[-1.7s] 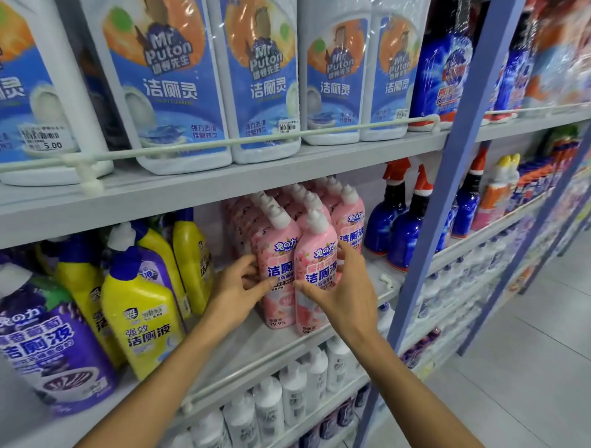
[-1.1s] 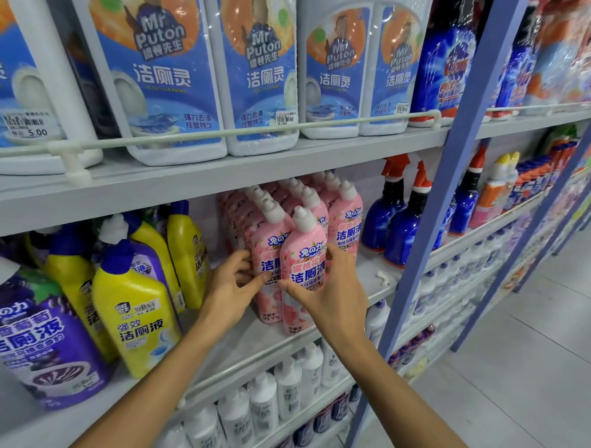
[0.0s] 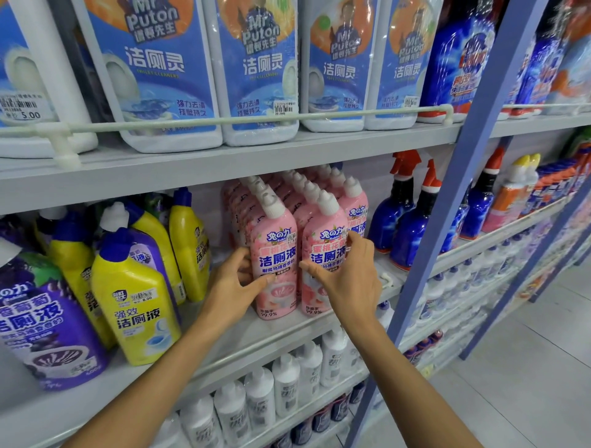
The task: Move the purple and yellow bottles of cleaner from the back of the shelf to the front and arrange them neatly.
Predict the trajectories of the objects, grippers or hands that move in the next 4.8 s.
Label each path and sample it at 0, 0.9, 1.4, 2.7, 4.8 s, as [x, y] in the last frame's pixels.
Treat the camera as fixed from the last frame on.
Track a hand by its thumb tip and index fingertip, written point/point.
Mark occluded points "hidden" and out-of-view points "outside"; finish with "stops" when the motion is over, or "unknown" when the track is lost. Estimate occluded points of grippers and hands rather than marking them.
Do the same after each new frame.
left hand: [274, 277]/[264, 260] [274, 264]/[260, 242] [276, 245]/[267, 221] [248, 190]/[247, 192] [237, 165]/[238, 167]
right hand: [299, 260]/[347, 233] [322, 255]/[339, 234] [358, 201]/[363, 186] [343, 166]/[343, 171] [301, 152]/[305, 158]

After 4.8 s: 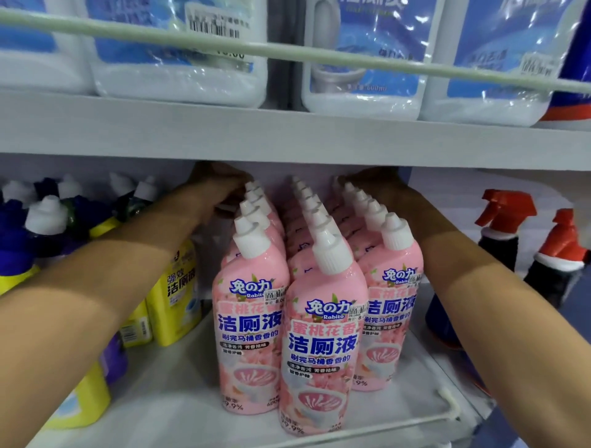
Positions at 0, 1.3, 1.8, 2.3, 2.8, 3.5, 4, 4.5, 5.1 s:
pink cleaner bottle: [323, 342] [322, 344] [324, 344] [311, 347] stops
pink cleaner bottle: [250, 323] [249, 323] [248, 326] [234, 316] stops
yellow cleaner bottle with blue cap: [55, 379] [55, 379] [55, 379] [55, 379] [55, 379] [2, 348] outside outside outside
purple cleaner bottle: [65, 268] [65, 268] [65, 268] [65, 268] [65, 268] [65, 268] [65, 268] [65, 268] [51, 300]
left hand: [252, 180]/[253, 184] [257, 306]/[243, 264] [256, 305]/[244, 264] [166, 346]/[174, 268] outside outside outside outside outside
right hand: [343, 177]/[346, 185] [327, 336]/[356, 254] [328, 328]/[353, 252] [357, 354]/[393, 279] outside/[77, 335] outside/[9, 304] outside outside [49, 287]/[99, 245]

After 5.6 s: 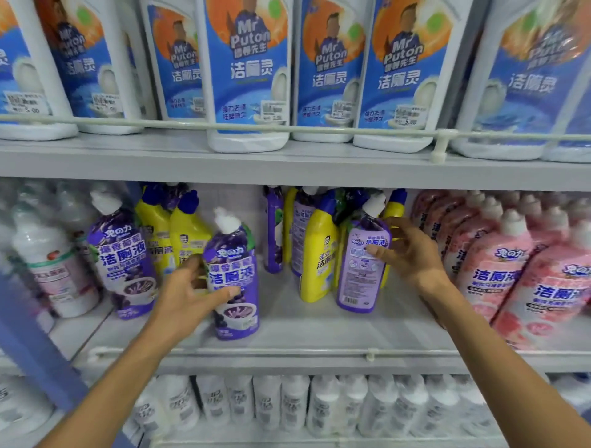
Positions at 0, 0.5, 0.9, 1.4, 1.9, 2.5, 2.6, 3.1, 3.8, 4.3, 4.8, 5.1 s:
purple cleaner bottle: [232, 277] [363, 264] [365, 264] [365, 264] [365, 264] [305, 260] [282, 260] [267, 248] [269, 233] stops
purple cleaner bottle: [364, 257] [414, 268] [415, 268] [408, 266] [366, 260] [355, 260] [338, 258] [305, 249] [304, 240] stops
yellow cleaner bottle with blue cap: [319, 251] [319, 251] [322, 252] [235, 266] [173, 274] stops
yellow cleaner bottle with blue cap: [355, 227] [355, 227] [355, 227] [355, 227] [355, 227] [355, 227] [355, 227] [355, 227] [358, 246] [331, 289] [186, 288] [163, 283]
yellow cleaner bottle with blue cap: [392, 222] [392, 222] [392, 222] [392, 222] [392, 222] [392, 222] [392, 222] [392, 222] [395, 247] [390, 284] [257, 283] [218, 271]
left hand: [238, 295]/[226, 268] [375, 278]/[355, 258] [331, 237]/[314, 226] [240, 258]/[230, 245] [186, 250]/[162, 230] [298, 253]/[288, 228] [276, 252]/[268, 228] [270, 236]/[252, 219] [369, 238]/[350, 222] [336, 283]/[328, 254] [190, 278]/[170, 248] [163, 275]/[145, 243]
right hand: [367, 250]/[380, 225] [416, 260]/[434, 238] [417, 259]/[436, 238] [414, 258]/[430, 239] [369, 252]/[385, 234] [354, 251]/[368, 234] [338, 251]/[354, 232] [321, 237]/[336, 219] [383, 238]/[392, 221] [371, 281]/[374, 249] [258, 284]/[260, 260] [223, 275]/[228, 252]

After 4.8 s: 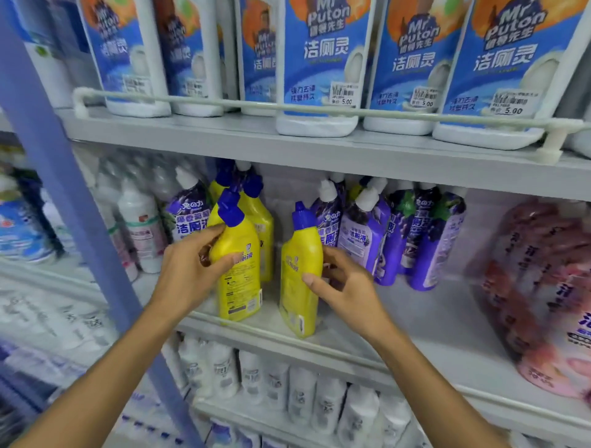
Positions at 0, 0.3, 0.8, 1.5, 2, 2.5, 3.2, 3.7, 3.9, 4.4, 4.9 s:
purple cleaner bottle: [326, 217] [326, 217] [326, 217] [320, 238] [355, 250] [375, 255] [304, 245] [318, 247] [361, 237] stops
purple cleaner bottle: [361, 236] [361, 236] [361, 236] [355, 252] [439, 271] [415, 266] [323, 239] [322, 237] [330, 229] stops
yellow cleaner bottle with blue cap: [237, 266] [218, 258] [215, 253] [224, 251] stops
yellow cleaner bottle with blue cap: [301, 272] [263, 253] [242, 249] [285, 235] stops
purple cleaner bottle: [376, 220] [376, 220] [376, 220] [376, 220] [376, 220] [376, 220] [376, 220] [376, 220] [376, 220] [376, 235] [373, 236]
left hand: [242, 256]/[229, 226] [220, 250]/[209, 219] [215, 247]/[204, 216] [324, 243]/[311, 212] [343, 248]/[334, 224] [359, 263]/[352, 244] [294, 250]/[276, 240] [289, 247]/[271, 233] [319, 249]/[295, 227] [391, 221]/[372, 194] [388, 229]/[371, 201]
right hand: [304, 275]/[310, 252] [272, 260]/[280, 239] [266, 255]/[277, 232] [349, 257]/[361, 240] [428, 285]/[432, 263] [402, 276]/[410, 256] [316, 250]/[321, 231] [320, 246]/[325, 225] [385, 244]/[389, 220] [441, 218]/[464, 206] [429, 228]/[454, 207]

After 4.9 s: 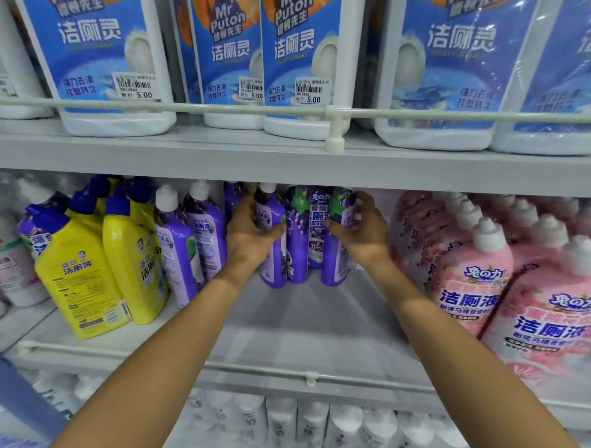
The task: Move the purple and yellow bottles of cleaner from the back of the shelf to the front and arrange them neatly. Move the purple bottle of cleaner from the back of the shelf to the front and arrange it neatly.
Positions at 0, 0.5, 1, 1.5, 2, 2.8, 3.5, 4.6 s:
purple cleaner bottle: [271, 236] [272, 256] [204, 274] [157, 272] [158, 270] [154, 263] stops
purple cleaner bottle: [338, 236] [303, 258] [244, 268] [205, 259] [201, 254] [199, 241] stops
purple cleaner bottle: [318, 227] [318, 227] [318, 227] [318, 227] [318, 227] [318, 227] [323, 228] [344, 235]
left hand: [285, 227]/[265, 199] [282, 259]/[261, 216] [210, 274]/[191, 227] [161, 273]/[144, 217] [156, 271]/[133, 224] [274, 258]/[260, 227] [313, 234]/[299, 215] [327, 218]/[305, 189]
right hand: [326, 222]/[350, 199] [303, 259]/[311, 226] [246, 274]/[250, 250] [207, 272]/[217, 254] [200, 268]/[209, 245] [332, 223]/[335, 209] [318, 224]/[330, 214] [343, 234]/[356, 224]

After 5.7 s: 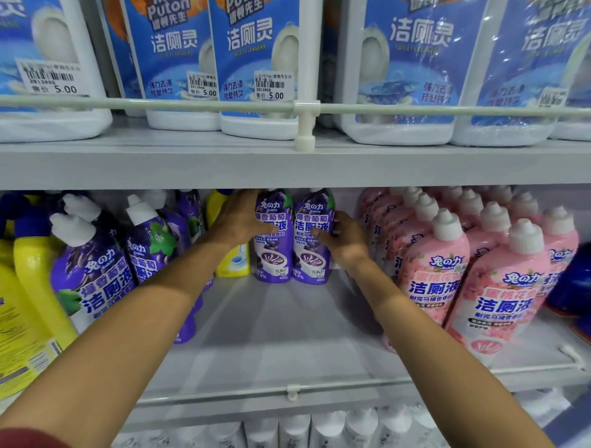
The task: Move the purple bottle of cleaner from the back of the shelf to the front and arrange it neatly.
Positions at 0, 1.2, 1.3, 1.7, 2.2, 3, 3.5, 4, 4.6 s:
purple cleaner bottle: [93, 282] [93, 282] [93, 282] [93, 282] [93, 282] [93, 282] [93, 282] [93, 282] [93, 301]
purple cleaner bottle: [152, 254] [152, 254] [152, 254] [152, 254] [152, 254] [152, 254] [152, 254] [152, 254] [137, 278]
purple cleaner bottle: [273, 236] [262, 233] stops
purple cleaner bottle: [313, 236] [302, 233] stops
left hand: [276, 231]/[264, 190] [266, 251]/[253, 236] [267, 251]/[254, 236] [266, 250]/[254, 237] [266, 255]/[251, 238] [256, 265]/[247, 249] [256, 263]/[248, 250] [243, 297]/[231, 266] [94, 322]/[68, 307]
right hand: [314, 233]/[325, 222] [305, 236]/[314, 229] [306, 235]/[314, 228] [307, 247]/[313, 237] [300, 255]/[309, 241] [305, 261]/[312, 245] [301, 259]/[309, 243] [310, 269]/[315, 253] [139, 278]/[152, 253]

